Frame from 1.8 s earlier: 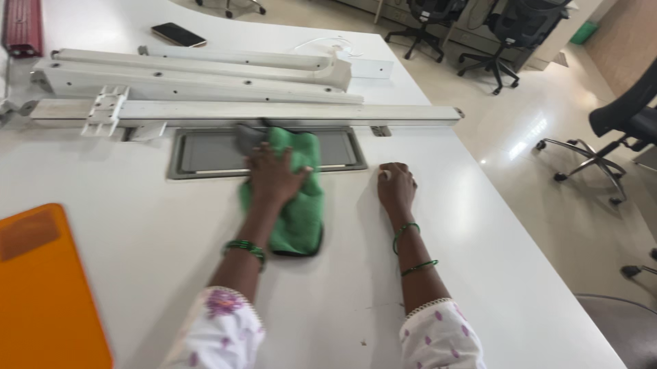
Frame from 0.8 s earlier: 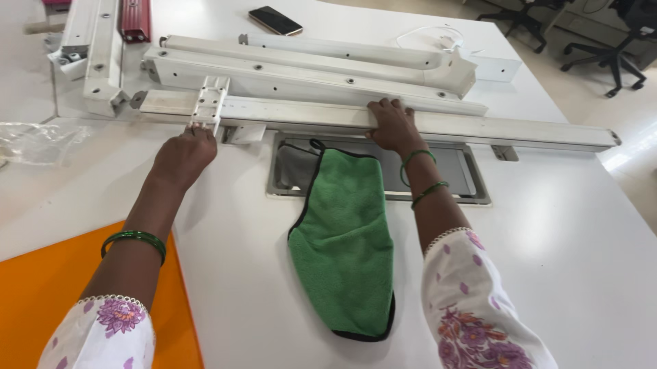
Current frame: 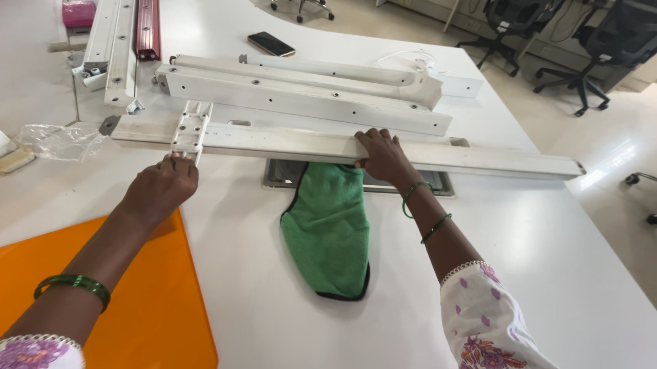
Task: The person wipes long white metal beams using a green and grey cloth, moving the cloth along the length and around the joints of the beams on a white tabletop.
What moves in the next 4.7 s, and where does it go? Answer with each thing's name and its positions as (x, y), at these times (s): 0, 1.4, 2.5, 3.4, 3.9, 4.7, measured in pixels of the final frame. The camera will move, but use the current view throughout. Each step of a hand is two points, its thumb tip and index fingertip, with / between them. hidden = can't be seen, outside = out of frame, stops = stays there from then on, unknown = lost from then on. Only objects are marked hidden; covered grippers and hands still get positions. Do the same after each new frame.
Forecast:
green and grey cloth: (327, 225) (324, 244) (327, 163) (321, 240) (315, 228) (300, 238)
long white metal beam with bracket: (347, 148) (349, 257) (374, 248) (364, 217) (368, 211) (360, 218)
orange plastic sheet: (103, 302) (103, 302) (103, 302) (49, 321) (14, 345) outside
left hand: (180, 160)/(175, 170) (143, 331)/(160, 316) (167, 296)/(180, 281) (211, 270)/(212, 255) (175, 307)/(170, 284) (104, 277)/(78, 225)
right hand: (358, 167)/(357, 136) (320, 221)/(334, 210) (383, 130)/(361, 130) (281, 239)/(275, 203) (276, 227)/(270, 184) (258, 243)/(257, 191)

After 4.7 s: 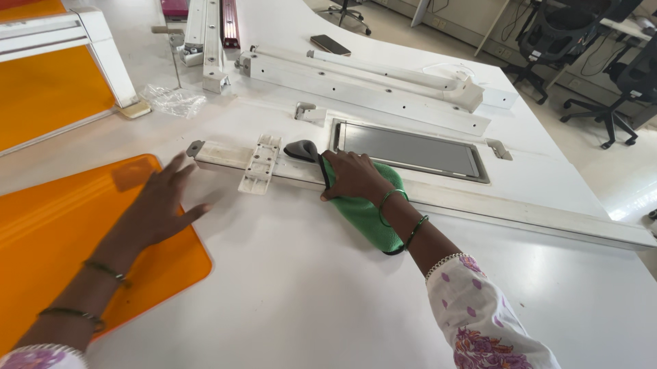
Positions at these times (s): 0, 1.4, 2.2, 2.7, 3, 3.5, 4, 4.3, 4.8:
green and grey cloth: (361, 200) (496, 225) (412, 212) (549, 235) (526, 229) (399, 209) (478, 221) (544, 232) (457, 220)
long white metal beam with bracket: (411, 193) (395, 189) stops
orange plastic sheet: (72, 251) (203, 246) stops
left hand: (208, 209)/(190, 166) (286, 172)/(271, 150) (347, 178)/(342, 164) (346, 176)/(343, 164) (347, 175)/(343, 163) (348, 176)/(341, 162) (346, 176)/(341, 165) (347, 175)/(341, 164) (362, 191)/(344, 160)
right hand: (324, 202)/(326, 159) (474, 189)/(483, 183) (384, 180)/(391, 162) (534, 204)/(546, 193) (512, 198)/(526, 184) (371, 179)/(383, 160) (457, 189)/(468, 178) (532, 201)/(543, 193) (438, 192)/(448, 172)

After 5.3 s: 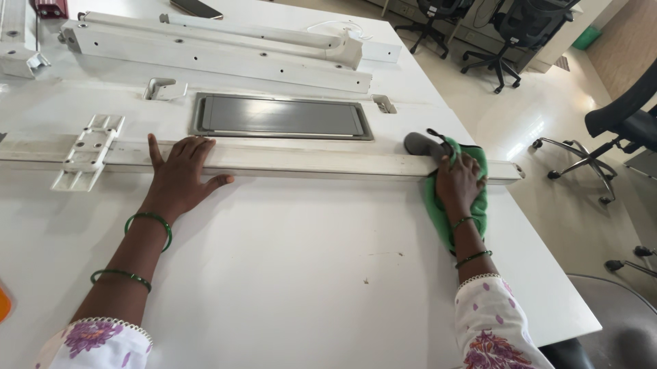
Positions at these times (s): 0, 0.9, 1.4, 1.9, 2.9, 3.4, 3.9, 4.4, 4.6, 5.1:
green and grey cloth: (454, 189) (458, 190) (489, 197) (420, 187) (420, 185) (318, 180) (401, 179) (371, 178) (324, 177) (291, 185)
left hand: (233, 180)/(209, 141) (273, 168)/(262, 137) (270, 165)/(261, 136) (270, 166)/(259, 137) (264, 164)/(259, 138) (263, 165)/(256, 139) (261, 165)/(254, 139) (259, 161)/(252, 136) (264, 160)/(248, 131) (329, 159)/(315, 133)
right hand: (444, 158)/(455, 151) (445, 159)/(457, 152) (480, 167)/(492, 158) (394, 162)/(405, 145) (398, 162)/(410, 143) (282, 161)/(291, 136) (388, 143)/(400, 140) (351, 148)/(365, 133) (299, 144)/(318, 129) (343, 143)/(344, 147)

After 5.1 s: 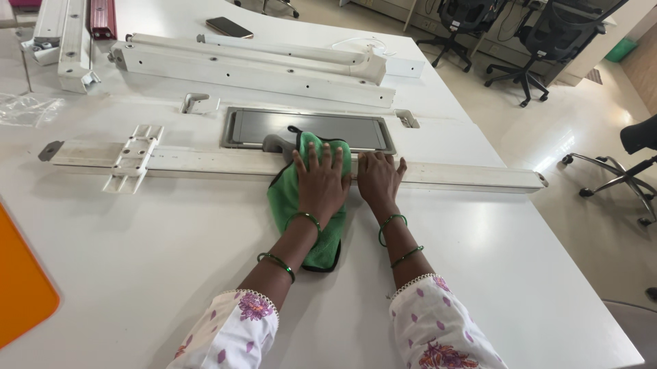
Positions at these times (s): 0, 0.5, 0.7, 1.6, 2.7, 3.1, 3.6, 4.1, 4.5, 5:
green and grey cloth: (310, 197) (249, 195) (190, 187) (122, 189) (70, 194) (66, 199) (91, 192) (203, 200) (206, 207) (307, 195)
left hand: (348, 172)/(335, 146) (284, 157)/(267, 143) (231, 154)/(203, 138) (149, 148)/(139, 131) (124, 161)/(124, 148) (108, 174)/(105, 157) (109, 130)/(99, 135) (280, 210)/(288, 208) (199, 180)/(188, 159) (204, 167)/(209, 147)
right hand: (362, 156)/(363, 161) (367, 160)/(366, 161) (366, 162)/(365, 163) (366, 163)/(364, 164) (365, 165)/(362, 165) (365, 162)/(363, 164) (366, 163)/(364, 164) (358, 161)/(362, 161) (259, 196)/(269, 157) (320, 184)/(313, 167)

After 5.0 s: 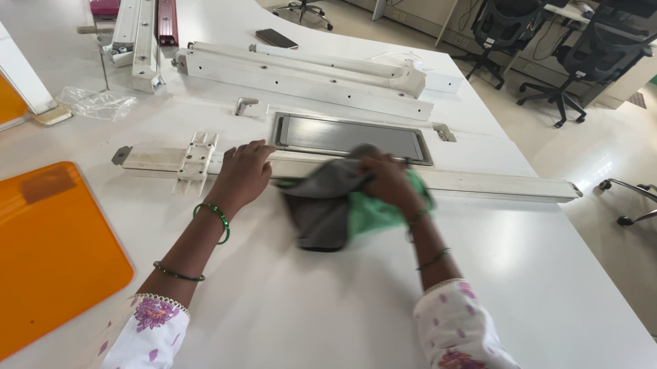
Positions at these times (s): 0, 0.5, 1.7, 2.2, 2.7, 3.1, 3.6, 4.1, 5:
green and grey cloth: (354, 198) (407, 197) (339, 196) (454, 208) (397, 201) (337, 196) (407, 202) (479, 208) (460, 214)
long white metal beam with bracket: (347, 171) (340, 171) (353, 176) (346, 175) (341, 174) (347, 173) (344, 172) (344, 174) (358, 180)
left hand: (269, 164)/(273, 147) (289, 182)/(282, 155) (273, 172)/(271, 169) (281, 149)/(268, 166) (284, 148)/(269, 167) (279, 148)/(267, 162) (275, 147)/(263, 165) (277, 147)/(265, 165) (289, 155)/(276, 167)
right hand: (367, 188)/(362, 171) (402, 193)/(401, 163) (309, 185)/(326, 165) (428, 198)/(438, 172) (368, 198)/(391, 174) (300, 187)/(328, 169) (380, 191)/(394, 167) (447, 196)/(464, 173) (430, 209)/(446, 178)

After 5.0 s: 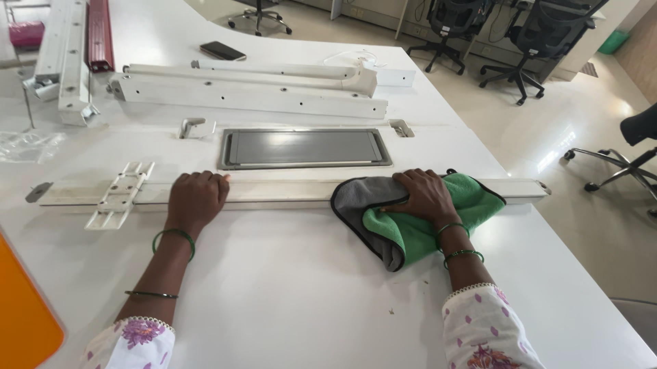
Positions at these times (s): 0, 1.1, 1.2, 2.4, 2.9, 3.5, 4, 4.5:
green and grey cloth: (413, 213) (494, 211) (492, 216) (441, 217) (471, 222) (369, 214) (459, 212) (358, 209)
long white metal beam with bracket: (303, 193) (305, 189) (301, 191) (299, 186) (300, 188) (295, 188) (291, 188) (284, 184)
left hand: (225, 176)/(214, 190) (323, 186)/(301, 185) (322, 186)/(304, 182) (322, 182)/(308, 174) (323, 180)/(309, 180) (312, 180)/(302, 175) (216, 178)/(207, 180) (215, 173)/(205, 179)
right hand: (382, 212)/(396, 177) (460, 205)/(479, 173) (457, 211)/(479, 186) (413, 204)/(422, 178) (454, 185)/(458, 190) (348, 175)/(355, 181) (451, 179)/(455, 181) (346, 169)/(352, 174)

